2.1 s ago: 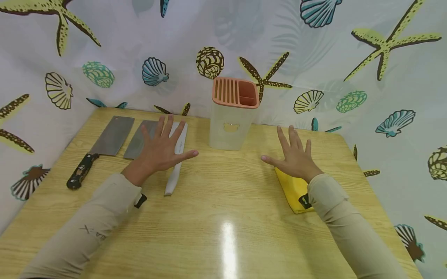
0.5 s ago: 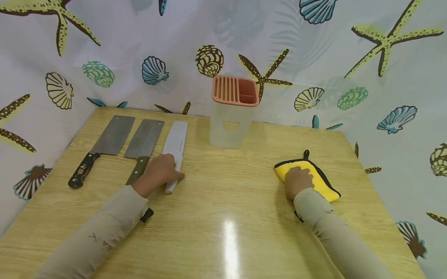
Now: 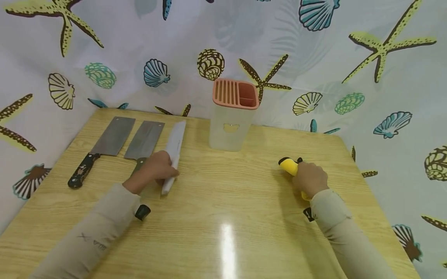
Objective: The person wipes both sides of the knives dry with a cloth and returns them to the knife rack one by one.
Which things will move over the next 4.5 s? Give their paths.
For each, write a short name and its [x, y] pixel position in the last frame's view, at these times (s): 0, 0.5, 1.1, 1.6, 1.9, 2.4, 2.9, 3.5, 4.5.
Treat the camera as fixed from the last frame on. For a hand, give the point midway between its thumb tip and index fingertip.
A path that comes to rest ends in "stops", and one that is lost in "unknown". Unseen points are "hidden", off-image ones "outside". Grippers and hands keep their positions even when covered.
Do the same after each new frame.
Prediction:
white kitchen knife: [174, 150] [177, 147] [182, 145] [212, 141] [221, 138] [231, 138] [240, 157] [239, 152] [242, 163]
yellow cloth with black trim: [296, 172] [296, 159] [289, 146] [276, 127] [232, 150] [239, 148] [263, 110] [282, 123] [258, 126]
left hand: [177, 172] [183, 165] [186, 171] [204, 180] [214, 179] [220, 184] [222, 198] [227, 193] [227, 202]
right hand: [297, 175] [301, 157] [296, 136] [275, 124] [239, 152] [240, 156] [264, 118] [282, 125] [260, 133]

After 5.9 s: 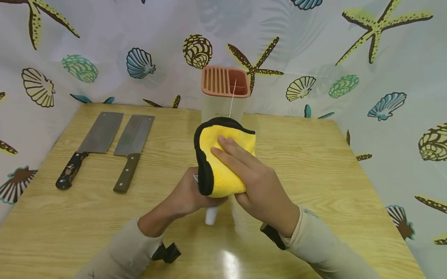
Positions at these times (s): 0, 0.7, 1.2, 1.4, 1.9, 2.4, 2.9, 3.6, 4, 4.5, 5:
white kitchen knife: [224, 146] [232, 154] [229, 146] [222, 142] [221, 141] [229, 149] [225, 146] [225, 136] [222, 129] [215, 125] [221, 130]
yellow cloth with black trim: [223, 157] [254, 109] [272, 100] [283, 93] [214, 158] [247, 105] [285, 98] [313, 84] [260, 96] [214, 148] [227, 109]
left hand: [227, 186] [223, 205] [221, 198] [220, 191] [223, 183] [221, 202] [220, 198] [220, 174] [225, 172] [216, 173] [217, 171]
right hand: [229, 160] [256, 117] [274, 91] [278, 93] [225, 158] [249, 112] [287, 89] [321, 70] [258, 97] [213, 159] [229, 121]

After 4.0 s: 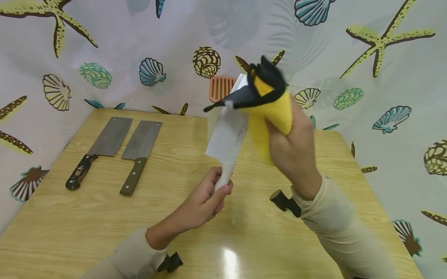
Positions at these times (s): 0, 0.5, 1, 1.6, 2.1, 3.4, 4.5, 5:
white kitchen knife: [228, 136] [222, 131] [228, 137] [229, 143] [226, 137] [233, 146] [234, 142] [237, 144]
yellow cloth with black trim: [266, 105] [218, 153] [230, 116] [276, 102] [213, 166] [241, 114] [237, 149] [262, 115]
left hand: [230, 177] [221, 178] [222, 176] [223, 183] [221, 183] [228, 180] [225, 182] [226, 185]
right hand: [264, 106] [220, 164] [236, 128] [280, 104] [222, 170] [243, 122] [253, 147] [271, 121]

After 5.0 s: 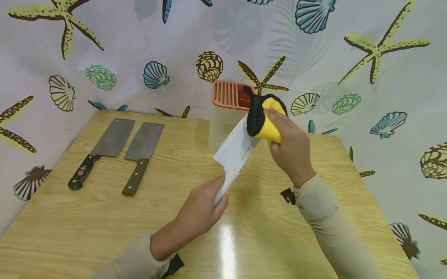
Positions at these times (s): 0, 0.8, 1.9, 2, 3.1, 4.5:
white kitchen knife: [239, 146] [222, 131] [202, 94] [203, 93] [221, 68] [216, 82]
yellow cloth with black trim: [266, 117] [281, 165] [282, 172] stops
left hand: [228, 186] [214, 165] [203, 115] [204, 111] [231, 63] [218, 76]
right hand: [272, 123] [273, 166] [247, 102] stops

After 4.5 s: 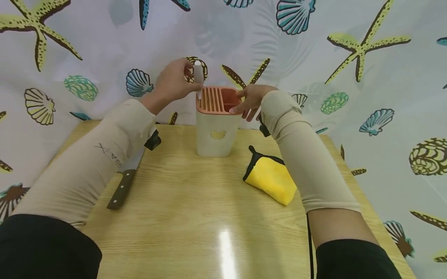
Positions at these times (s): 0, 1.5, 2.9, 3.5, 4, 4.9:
steel cleaver with olive handle: [132, 161] [127, 159] [153, 153] [184, 159] [189, 162] [192, 166]
yellow cloth with black trim: [271, 177] [270, 173] [258, 162] [185, 164] [186, 168] [241, 131]
left hand: [201, 81] [128, 191] [159, 187] [177, 211] [180, 214] [183, 210]
right hand: [234, 104] [261, 176] [259, 155] [204, 167] [203, 177] [247, 134]

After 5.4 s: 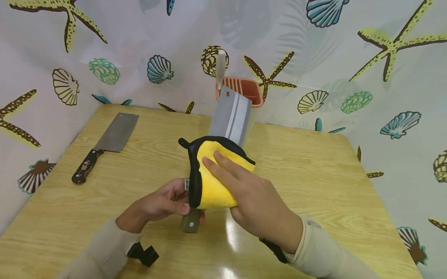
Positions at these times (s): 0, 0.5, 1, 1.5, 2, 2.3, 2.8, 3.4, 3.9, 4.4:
steel cleaver with olive handle: [219, 149] [224, 155] [224, 169] [215, 165] [214, 152] [214, 146] [223, 166] [238, 169] [229, 152] [231, 162]
yellow cloth with black trim: [218, 172] [229, 147] [248, 112] [280, 114] [213, 182] [217, 173] [240, 134] [294, 110] [232, 175] [236, 150]
left hand: [204, 198] [208, 205] [206, 211] [211, 209] unknown
right hand: [225, 176] [235, 154] [254, 116] [272, 118] [220, 186] [223, 175] [244, 141] [294, 102] [246, 171] [244, 156]

